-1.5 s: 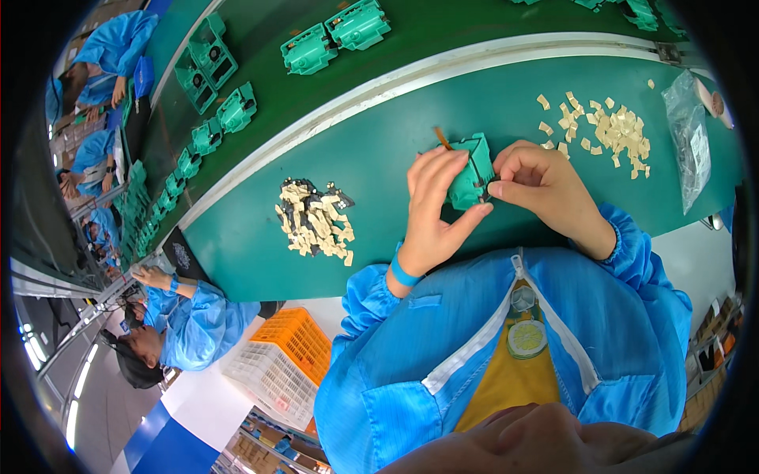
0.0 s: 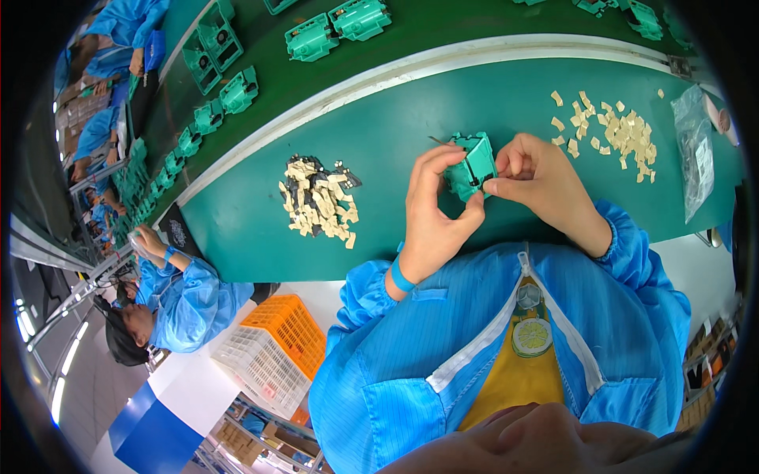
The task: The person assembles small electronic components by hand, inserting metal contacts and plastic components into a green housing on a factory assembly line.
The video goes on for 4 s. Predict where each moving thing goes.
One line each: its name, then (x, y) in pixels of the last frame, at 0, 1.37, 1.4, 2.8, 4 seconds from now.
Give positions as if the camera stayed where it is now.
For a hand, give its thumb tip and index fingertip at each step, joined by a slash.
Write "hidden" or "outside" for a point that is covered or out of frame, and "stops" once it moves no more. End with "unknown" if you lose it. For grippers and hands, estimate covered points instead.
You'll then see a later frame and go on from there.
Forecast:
green plastic housing with orange ribbon cable: (471, 166) (390, 2) stops
left hand: (471, 196)/(464, 154) (359, 178)/(350, 183) (358, 177)/(349, 183) (521, 140)/(522, 131) (525, 147)/(531, 140)
right hand: (493, 184)/(509, 176) (555, 147)/(552, 137) (557, 144)/(556, 135) (541, 145)/(532, 142) (539, 144)/(533, 137)

